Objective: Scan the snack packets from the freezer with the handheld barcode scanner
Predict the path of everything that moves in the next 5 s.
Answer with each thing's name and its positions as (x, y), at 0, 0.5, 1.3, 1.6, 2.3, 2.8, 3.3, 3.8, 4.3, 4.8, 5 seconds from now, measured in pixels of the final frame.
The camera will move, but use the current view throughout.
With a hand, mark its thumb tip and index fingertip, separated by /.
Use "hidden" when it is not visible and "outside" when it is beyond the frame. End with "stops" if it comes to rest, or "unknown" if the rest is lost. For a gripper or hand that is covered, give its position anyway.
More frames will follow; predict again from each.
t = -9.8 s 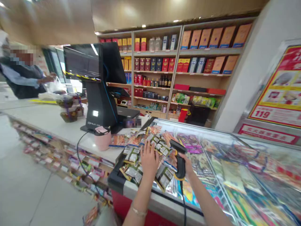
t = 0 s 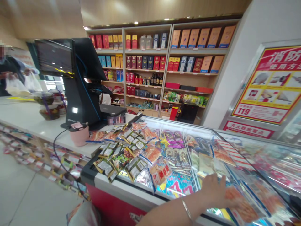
black and yellow barcode scanner: hidden hidden (215, 163) (182, 148) (180, 151) (181, 150) (181, 151) (181, 151) (182, 151) (175, 154) (175, 154)
blue-edged orange snack packet: (242, 206) (244, 208) (182, 135) (162, 132) (162, 133) (163, 133) (163, 134) (163, 134) (150, 130) (141, 129) (140, 129)
left hand: (246, 209)/(226, 175) (247, 220)/(234, 193) (174, 137)/(171, 127) (157, 134)/(156, 125) (158, 137)/(157, 127) (158, 137)/(158, 127) (158, 137)/(158, 127) (158, 137)/(158, 127) (149, 131)/(147, 124) (143, 131)/(144, 127) (143, 131)/(144, 128)

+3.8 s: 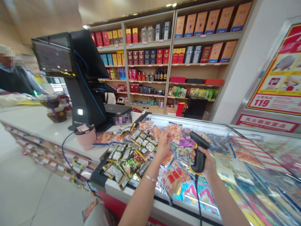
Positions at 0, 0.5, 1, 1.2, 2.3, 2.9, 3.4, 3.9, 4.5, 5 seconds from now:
black and yellow barcode scanner: (199, 154) (201, 155) (193, 158) (193, 158) hidden hidden (270, 185) (206, 154) (203, 161) (202, 162)
blue-edged orange snack packet: (174, 132) (159, 129) (149, 128) (148, 128) (146, 126) stops
blue-edged orange snack packet: outside outside outside outside outside outside (222, 149) (184, 131) (180, 130) (179, 142)
left hand: (170, 138)/(169, 126) (159, 131)/(157, 123) (152, 132)/(153, 127) (153, 131)/(154, 128) (299, 197)/(284, 172) (299, 206)/(288, 198) (205, 145)/(205, 145) (174, 137)/(176, 133) (174, 139)/(174, 133) (173, 138)/(175, 136)
right hand: (198, 148)/(196, 149) (201, 149)/(196, 149) (191, 151)/(187, 152) (192, 150)/(187, 151) unknown

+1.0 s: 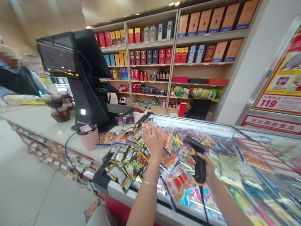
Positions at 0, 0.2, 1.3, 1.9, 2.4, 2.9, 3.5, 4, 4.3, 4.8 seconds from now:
black and yellow barcode scanner: (199, 161) (199, 161) hidden hidden (285, 193) (213, 158) (209, 164) (209, 166) (210, 165) (215, 161)
blue-edged orange snack packet: hidden hidden outside outside (222, 148) (186, 132) (184, 131) (183, 143) (192, 156) (192, 155)
left hand: (156, 133)/(157, 128) (156, 133)/(157, 129) outside/(298, 178) outside (212, 148)/(211, 148) (178, 139)/(180, 135) (178, 141)/(178, 134) (176, 140)/(178, 138) (177, 141)/(180, 139) (190, 156)/(186, 151)

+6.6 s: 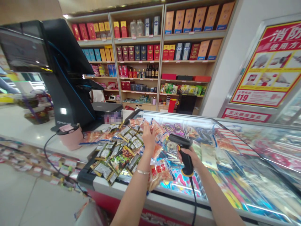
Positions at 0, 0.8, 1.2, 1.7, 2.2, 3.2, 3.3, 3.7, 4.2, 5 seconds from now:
black and yellow barcode scanner: (185, 155) (186, 155) (185, 152) (250, 171) (269, 182) (238, 161) (218, 152) (176, 144) (175, 151) (175, 151)
blue-edged orange snack packet: (158, 130) (145, 128) (144, 125) (144, 126) (144, 126) (144, 126) (144, 126) hidden hidden hidden
blue-edged orange snack packet: (226, 145) (226, 145) (226, 145) (226, 145) (226, 145) (190, 126) (177, 122) (152, 121) (152, 121) (149, 117)
left hand: (154, 127)/(151, 124) (145, 126)/(144, 123) (144, 127)/(144, 123) (209, 142)/(209, 134) (223, 148)/(219, 139) (190, 132)/(183, 123) (177, 129)/(170, 116) (151, 127)/(147, 119) (149, 126)/(147, 119) (151, 129)/(147, 117)
right hand: (181, 148)/(178, 149) (183, 148)/(179, 149) (183, 147)/(179, 147) (249, 164)/(241, 162) (271, 175)/(263, 177) (240, 155)/(232, 155) (217, 145)/(212, 146) (173, 140)/(172, 141) (172, 144)/(171, 146) (171, 145)/(170, 148)

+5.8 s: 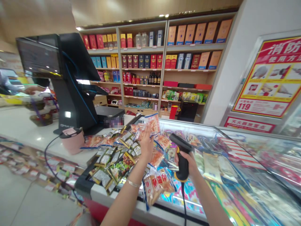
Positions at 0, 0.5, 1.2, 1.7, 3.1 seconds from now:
black and yellow barcode scanner: (182, 158) (170, 160) (153, 152) (154, 154) (154, 156)
blue-edged orange snack packet: (152, 124) (145, 136) stops
small green and gold snack packet: hidden hidden (118, 131) (119, 123) (133, 124)
left hand: (153, 136)/(150, 123) (145, 146)/(140, 132) (120, 129)/(117, 133) (121, 123)/(116, 122) (137, 127)/(131, 120)
right hand: (180, 152)/(177, 153) (167, 154)/(166, 157) (152, 146)/(151, 151) (152, 147)/(150, 151) (152, 148)/(150, 154)

